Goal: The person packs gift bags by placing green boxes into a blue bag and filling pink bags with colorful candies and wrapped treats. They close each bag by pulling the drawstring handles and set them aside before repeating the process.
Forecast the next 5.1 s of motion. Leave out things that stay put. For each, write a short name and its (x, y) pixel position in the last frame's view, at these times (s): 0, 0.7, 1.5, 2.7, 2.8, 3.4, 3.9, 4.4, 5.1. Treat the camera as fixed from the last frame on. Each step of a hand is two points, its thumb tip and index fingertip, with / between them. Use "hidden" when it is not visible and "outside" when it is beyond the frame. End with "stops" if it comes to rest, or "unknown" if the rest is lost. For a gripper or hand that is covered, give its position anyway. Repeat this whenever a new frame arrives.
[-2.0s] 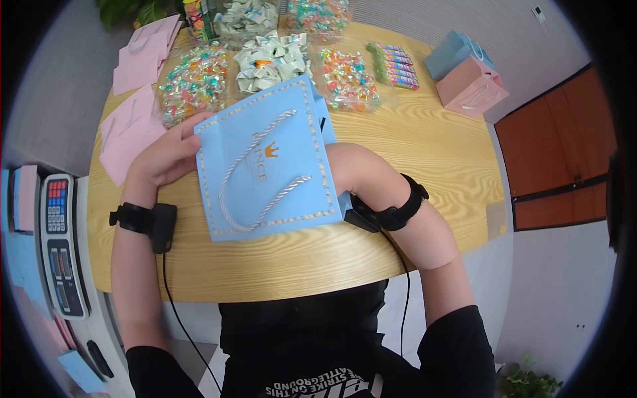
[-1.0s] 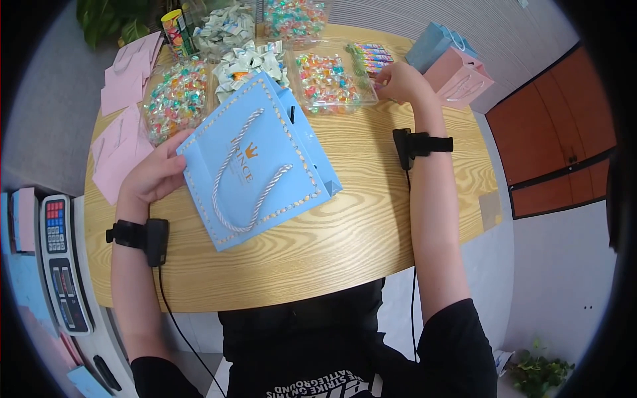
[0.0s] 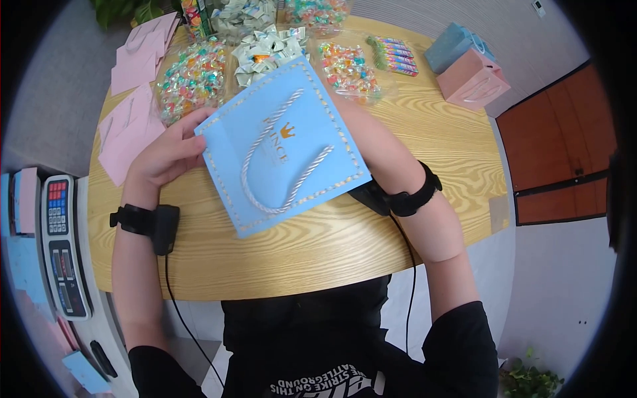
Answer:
blue PRINCE gift bag: (282, 147) (275, 159) (249, 165) (258, 159) (259, 158) (266, 157) (269, 160) (264, 167) (267, 167)
green multicolored candy box: (395, 61) (395, 61) (395, 61) (450, 89) (403, 123) hidden hidden hidden hidden
left hand: (204, 137)/(226, 115) (205, 125)/(227, 114) (195, 124)/(208, 116) (194, 125)/(212, 115) (195, 125)/(214, 115) (197, 126)/(223, 111) stops
right hand: (271, 132)/(262, 106) (292, 187)/(267, 167) (278, 211)/(269, 196) (458, 83)/(453, 72) (422, 130)/(413, 104) (273, 157)/(268, 138) (268, 197)/(260, 175) (300, 214)/(281, 189) (410, 78)/(407, 71)

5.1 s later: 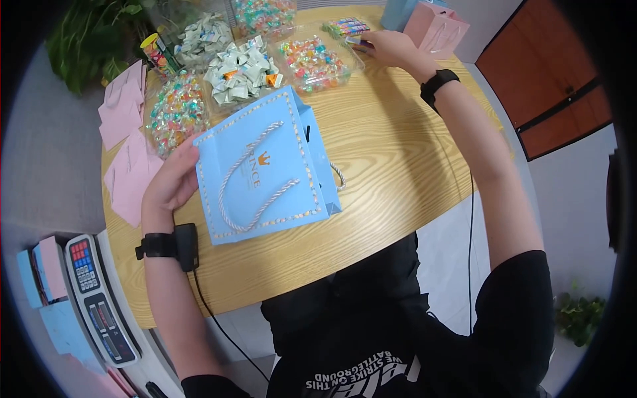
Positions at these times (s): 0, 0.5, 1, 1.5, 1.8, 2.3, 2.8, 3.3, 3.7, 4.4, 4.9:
blue PRINCE gift bag: (265, 167) (266, 166) (264, 168) (261, 176) (260, 179) (254, 189) (250, 173) (243, 163) (239, 159) (244, 158) (245, 155)
green multicolored candy box: (361, 43) (351, 119) hidden hidden hidden hidden hidden hidden hidden hidden hidden
left hand: (194, 146)/(214, 133) (193, 145)/(214, 134) (194, 146)/(215, 133) (197, 145)/(215, 133) (198, 142)/(214, 132) (196, 141)/(212, 134) (202, 130)/(224, 135) (196, 129)/(225, 137) (191, 124)/(210, 120) (200, 123)/(221, 124) (188, 125)/(210, 125)
right hand: (370, 48)/(366, 43) (356, 123)/(355, 111) (237, 164)/(228, 159) (260, 196)/(244, 188) (279, 232)/(258, 216) (268, 243)/(249, 235) (259, 238)/(237, 229) (250, 189)/(252, 183) (242, 159)/(240, 159) (242, 223)/(243, 211) (303, 88)/(289, 98)

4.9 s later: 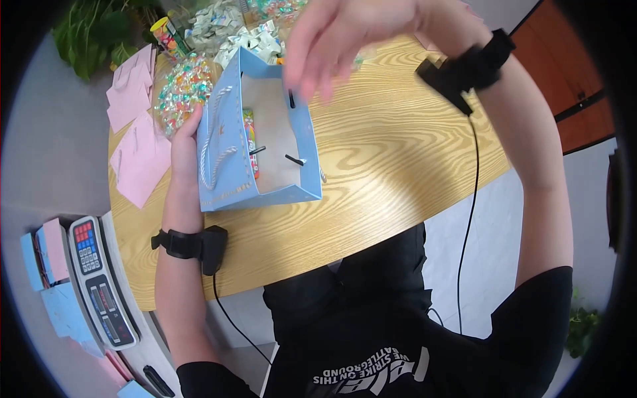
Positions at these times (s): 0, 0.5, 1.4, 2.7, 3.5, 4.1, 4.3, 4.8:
blue PRINCE gift bag: (254, 137) (253, 138) (252, 138) hidden (268, 133) stops
green multicolored candy box: (361, 21) (357, 21) (283, 141) hidden hidden hidden hidden hidden
green multicolored candy box: (359, 15) (359, 15) (359, 15) (359, 15) (359, 20) (351, 45) (315, 126) hidden
right hand: (315, 67)/(300, 78) (373, 27)/(357, 17) (269, 129)/(269, 119) (307, 158)/(292, 161) (368, 21)/(352, 10) (337, 37)/(327, 15) (300, 113)/(290, 83) (247, 135)/(240, 122)

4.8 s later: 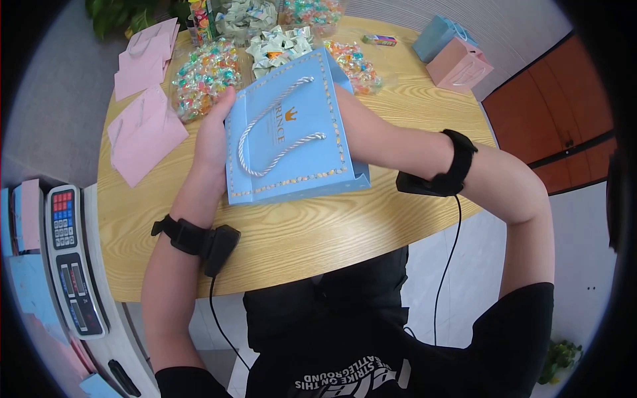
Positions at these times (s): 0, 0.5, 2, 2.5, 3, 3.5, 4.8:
blue PRINCE gift bag: (292, 131) (291, 132) (294, 135) (294, 133) (289, 132) (290, 136) (264, 153)
green multicolored candy box: (379, 40) (379, 40) (416, 53) (360, 126) hidden hidden hidden
left hand: (233, 87)/(266, 95) (234, 85)/(271, 94) (233, 86)/(267, 94) (235, 86)/(273, 93) (228, 93)/(255, 98) (232, 87)/(267, 96) (259, 113)/(266, 111)
right hand: (283, 132)/(273, 117) (308, 166)/(294, 148) (426, 65)/(423, 58) (363, 127)/(343, 99) (278, 147)/(257, 127) (287, 191)/(275, 182) (316, 122)/(272, 77)

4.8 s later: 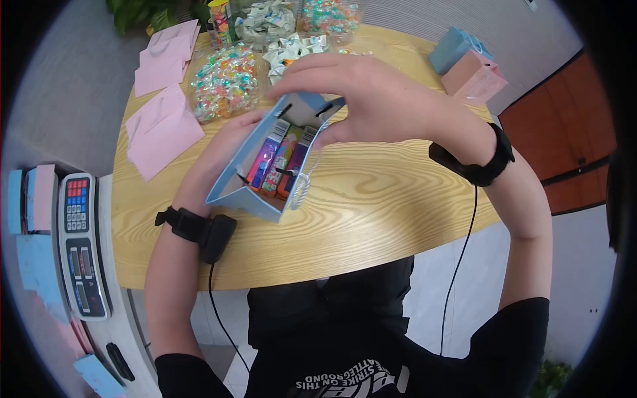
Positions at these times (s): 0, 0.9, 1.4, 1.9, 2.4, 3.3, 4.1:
blue PRINCE gift bag: (274, 157) (328, 147) (333, 147) (424, 135) (492, 102) (492, 105) (490, 100)
left hand: (272, 119)/(279, 117) (292, 134)/(296, 118) (294, 168)/(294, 124) (398, 159)/(388, 109) (482, 110)/(474, 83) (462, 121)/(458, 101) (279, 170)/(276, 161)
right hand: (324, 131)/(283, 88) (365, 135)/(371, 111) (366, 137)/(366, 112) (452, 123)/(449, 108) (513, 99)/(513, 90) (515, 111)/(512, 87) (307, 158)/(301, 144)

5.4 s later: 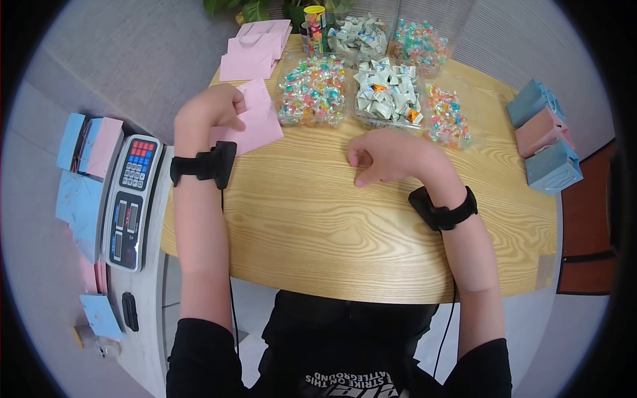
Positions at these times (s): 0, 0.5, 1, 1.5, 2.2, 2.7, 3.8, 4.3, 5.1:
pink PRINCESS gift bag: (247, 119) (294, 81) (372, 46) (340, 44) (364, 55) (410, 89) (393, 135) (211, 111) (228, 111)
left hand: (236, 129)/(232, 113) (264, 93)/(274, 84) (353, 42)/(293, 8) (290, 26)/(281, 16) (284, 25)/(309, 21) (340, 40)/(359, 38) (336, 66)/(364, 76) (179, 104)/(196, 91) (200, 97)/(218, 94)
right hand: (361, 185)/(363, 165) (371, 70)/(371, 50) (410, 43)/(406, 41) (390, 52)/(391, 52) (435, 38)/(432, 36) (404, 110)/(400, 53) (399, 177)/(382, 150) (387, 95)/(380, 75) (297, 96)/(302, 76)

